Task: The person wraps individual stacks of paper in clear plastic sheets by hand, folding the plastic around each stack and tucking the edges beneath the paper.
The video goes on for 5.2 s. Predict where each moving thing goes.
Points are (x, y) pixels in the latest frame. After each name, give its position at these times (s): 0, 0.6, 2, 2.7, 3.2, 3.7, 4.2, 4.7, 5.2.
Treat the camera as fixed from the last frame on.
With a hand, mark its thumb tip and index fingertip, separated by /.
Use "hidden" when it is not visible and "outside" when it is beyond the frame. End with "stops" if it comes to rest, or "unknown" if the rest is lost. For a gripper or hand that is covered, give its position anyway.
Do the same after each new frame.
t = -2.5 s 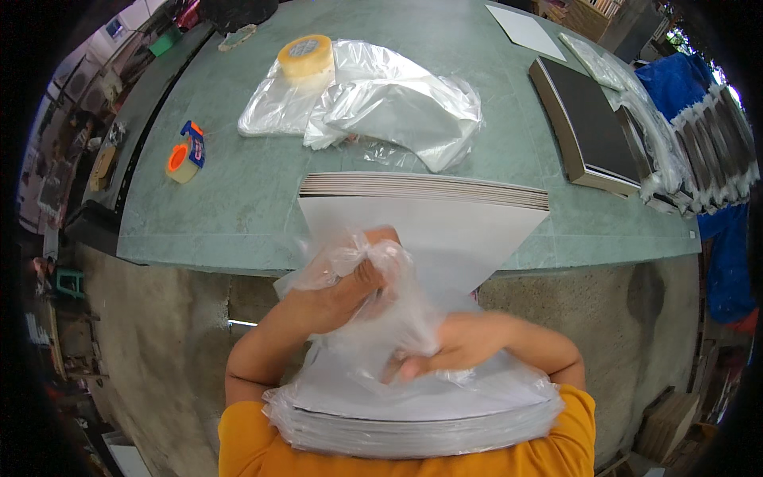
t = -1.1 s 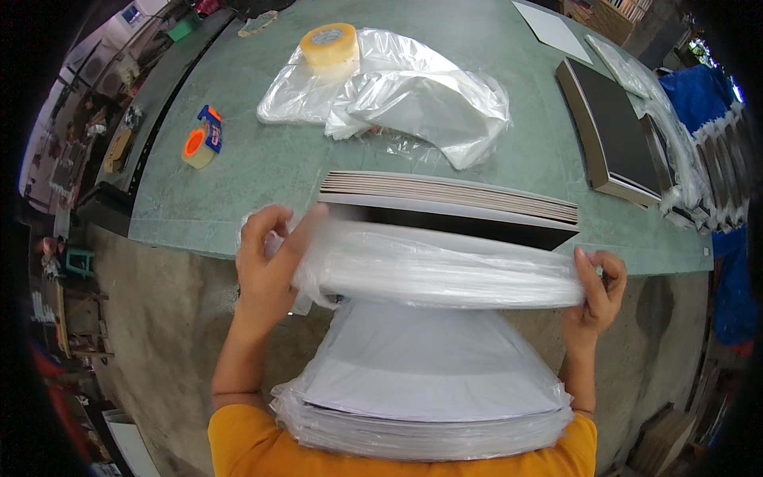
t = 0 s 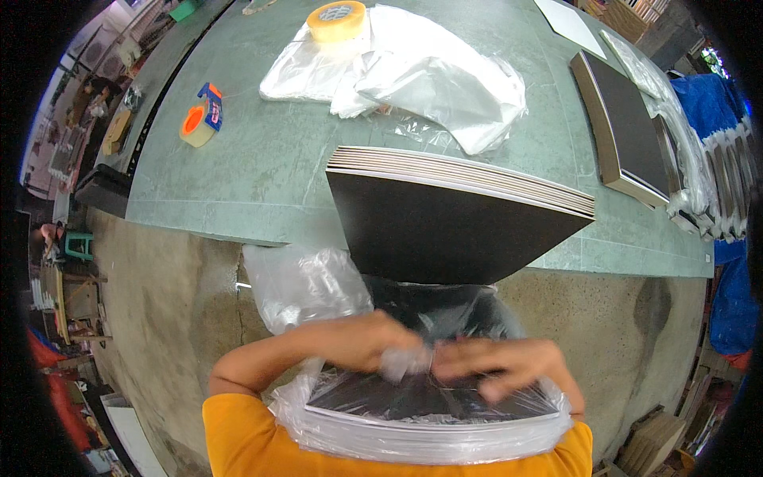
clear plastic bag: (435, 346) (441, 381) stops
clear plastic bag: (308, 289) (394, 269) (435, 287) (444, 285) (427, 277) (428, 269) (460, 253) (436, 344) (443, 315)
clear plastic bag: hidden hidden hidden hidden hidden hidden (309, 293) (280, 272) (313, 248)
black and white paper board: (435, 358) (444, 382) stops
left hand: (408, 372)/(417, 361) (406, 219)/(397, 207) (409, 268)/(395, 263) (466, 294)/(459, 270) (371, 227)/(368, 223) (377, 241)/(363, 242) (459, 287)/(461, 271) (371, 338)/(393, 325) (390, 328)/(403, 322)
right hand: (489, 399)/(442, 376) (451, 321)/(436, 306) (516, 267)/(493, 275) (479, 269)/(457, 281) (507, 263)/(494, 285) (527, 255)/(503, 286) (492, 277)/(487, 236) (498, 391)/(494, 376) (501, 354)/(520, 347)

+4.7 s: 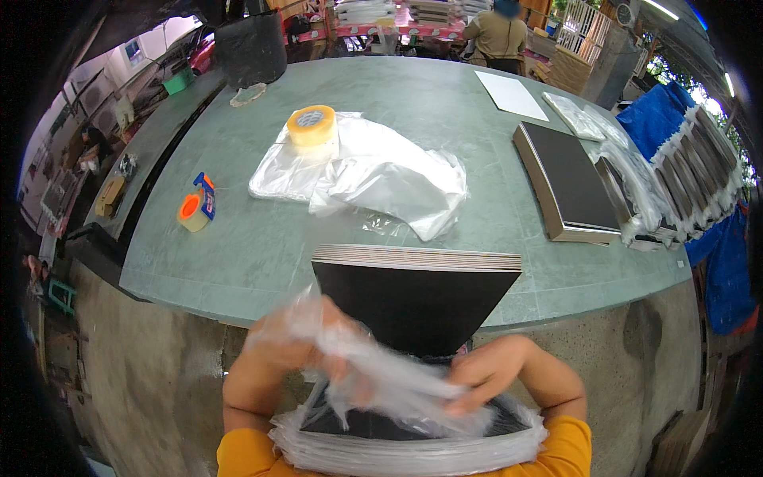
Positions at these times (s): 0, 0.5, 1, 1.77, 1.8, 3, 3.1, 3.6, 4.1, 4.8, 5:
clear plastic bag: (399, 382) (407, 366) (410, 325) (418, 371) (419, 374) (407, 416) stops
clear plastic bag: (280, 328) (301, 318) (299, 358) (285, 363) (288, 370) (413, 331) (419, 327) (374, 322) (364, 303) (389, 329) (383, 318)
black and white paper board: (415, 308) (415, 308) (415, 308) (417, 373) (418, 376) (405, 397) stops
left hand: (347, 375)/(363, 367) (364, 377)/(374, 373) (291, 322)/(285, 316) (316, 347)/(325, 341) (321, 349)/(329, 345) (400, 331)/(396, 290) (404, 326)/(398, 281) (353, 283)/(352, 285) (406, 361)/(393, 346) (397, 331)/(384, 329) (406, 343)/(390, 342)
right hand: (463, 420)/(461, 413) (466, 395)/(485, 389) (544, 311)/(547, 299) (487, 358)/(485, 354) (478, 359)/(477, 355) (420, 348)/(411, 318) (422, 336)/(416, 307) (420, 351)/(414, 328) (420, 335)/(422, 343) (423, 332)/(424, 338) (425, 329)/(428, 337)

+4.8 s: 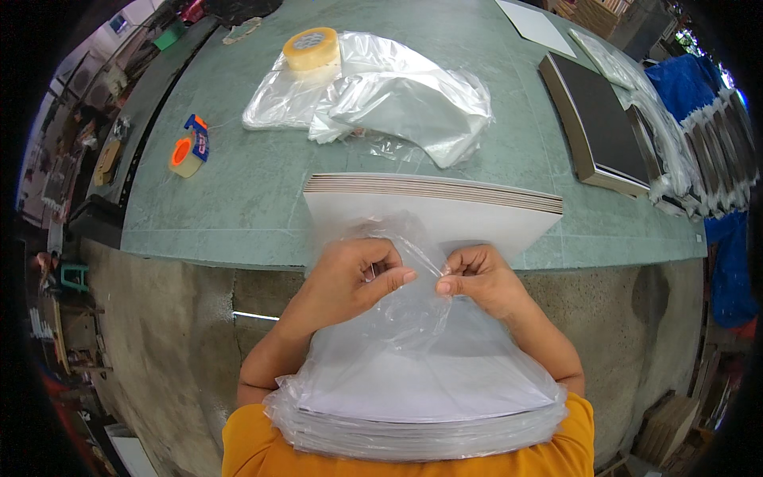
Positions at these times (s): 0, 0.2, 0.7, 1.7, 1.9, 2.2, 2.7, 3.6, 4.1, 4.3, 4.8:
clear plastic bag: (399, 274) (393, 262) (380, 253) (370, 241) (377, 252) (383, 248) (354, 233) (417, 313) (430, 295) (421, 262) (428, 277)
black and white paper board: (435, 229) (435, 229) (435, 229) (435, 229) (435, 229) (435, 229) (435, 229) (435, 229) (435, 229) (435, 229) (428, 291)
left hand: (409, 279)/(394, 276) (421, 293)/(401, 292) (407, 273)/(405, 263) (420, 287)/(425, 204) (416, 279)/(406, 236) (416, 302)/(392, 287) (214, 207)/(210, 217) (357, 317)/(362, 324) (331, 327)/(321, 318) (283, 238)/(278, 240) (286, 270)/(305, 238)
right hand: (439, 279)/(441, 285) (443, 276)/(446, 285) (425, 266)/(418, 278) (430, 250)/(434, 245) (419, 264)/(427, 269) (426, 261)/(430, 271) (478, 275)/(475, 295) (495, 379)/(485, 380) (528, 302)/(526, 294) (577, 262)/(580, 240) (569, 287)/(571, 268)

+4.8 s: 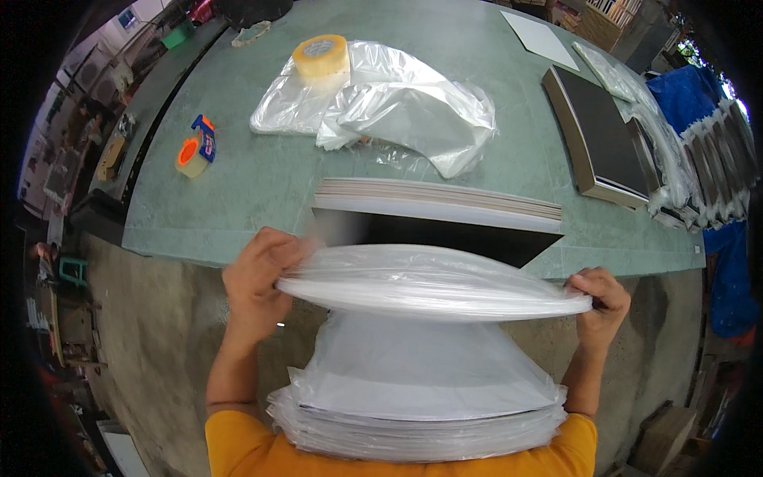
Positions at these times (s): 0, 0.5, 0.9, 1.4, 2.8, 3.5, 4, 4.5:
clear plastic bag: (432, 284) (424, 345) (413, 364) (418, 369) stops
clear plastic bag: hidden hidden hidden hidden (260, 34) (381, 260) (386, 255) (447, 287)
black and white paper board: (432, 298) (424, 348) (412, 370) (418, 367) stops
left hand: (291, 274)/(313, 243) (346, 308)/(346, 309) (383, 374)/(404, 369) (261, 179)/(264, 181) (199, 40)/(203, 33) (333, 207)/(341, 194) (311, 233)/(303, 210) (282, 262)/(286, 266)
right hand: (569, 296)/(571, 278) (476, 315)/(474, 313) (462, 380)/(432, 379) (431, 323)/(421, 321) (433, 321)/(424, 317) (443, 315)/(416, 285) (466, 287)/(469, 292) (561, 265)/(546, 276)

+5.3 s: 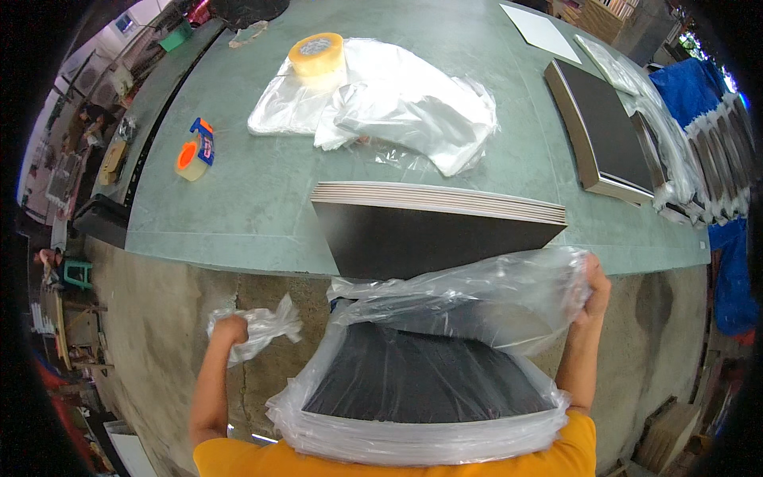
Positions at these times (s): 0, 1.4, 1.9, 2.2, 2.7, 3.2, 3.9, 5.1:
clear plastic bag: (489, 298) (452, 299) (360, 259) (503, 329) (502, 328) (414, 313) (431, 293) (414, 359)
clear plastic bag: (260, 328) (298, 278) (264, 285) (295, 284) (268, 269) (251, 281) hidden (300, 308)
black and white paper board: (429, 241) (429, 241) (429, 241) (429, 241) (429, 241) (429, 241) (435, 304) (419, 370)
left hand: (242, 331)/(241, 327) (332, 264)/(327, 272) (238, 212)/(220, 198) (427, 354)/(433, 341) (367, 344)/(387, 335) (330, 331)/(334, 327) (307, 275)/(327, 243) (377, 394)/(396, 393)
right hand: (584, 257)/(574, 262) (482, 307)/(480, 308) (475, 309)/(471, 308) (508, 359)/(504, 295) (504, 336)/(483, 328) (505, 313)/(502, 306) (559, 292)/(569, 268) (478, 395)/(442, 389)

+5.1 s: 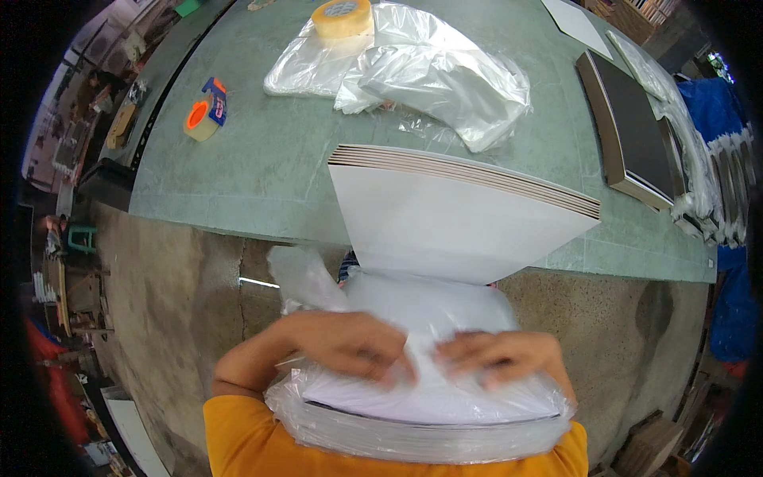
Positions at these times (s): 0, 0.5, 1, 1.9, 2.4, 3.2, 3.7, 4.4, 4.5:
clear plastic bag: (429, 346) (438, 372) stops
clear plastic bag: (308, 280) (436, 275) (440, 265) (446, 270) (409, 227) (441, 321) (454, 268) (460, 235) (458, 256)
black and white paper board: (429, 355) (439, 368) stops
black and white paper board: (447, 224) (447, 224) (447, 224) (447, 224) (447, 224) (447, 224) (447, 224) (457, 247) (456, 264)
left hand: (384, 379)/(403, 378) (501, 280)/(513, 230) (428, 274)/(429, 222) (420, 258)/(410, 261) (432, 302)/(417, 288) (400, 335)/(417, 334) (342, 285)/(344, 275) (300, 222)/(339, 168) (301, 231)/(336, 192)
right hand: (487, 388)/(451, 377) (436, 310)/(424, 289) (504, 279)/(501, 258) (489, 273)/(482, 281) (508, 316)/(509, 301) (484, 364)/(479, 350) (540, 329)/(547, 321) (587, 271)/(592, 234) (589, 281)/(598, 256)

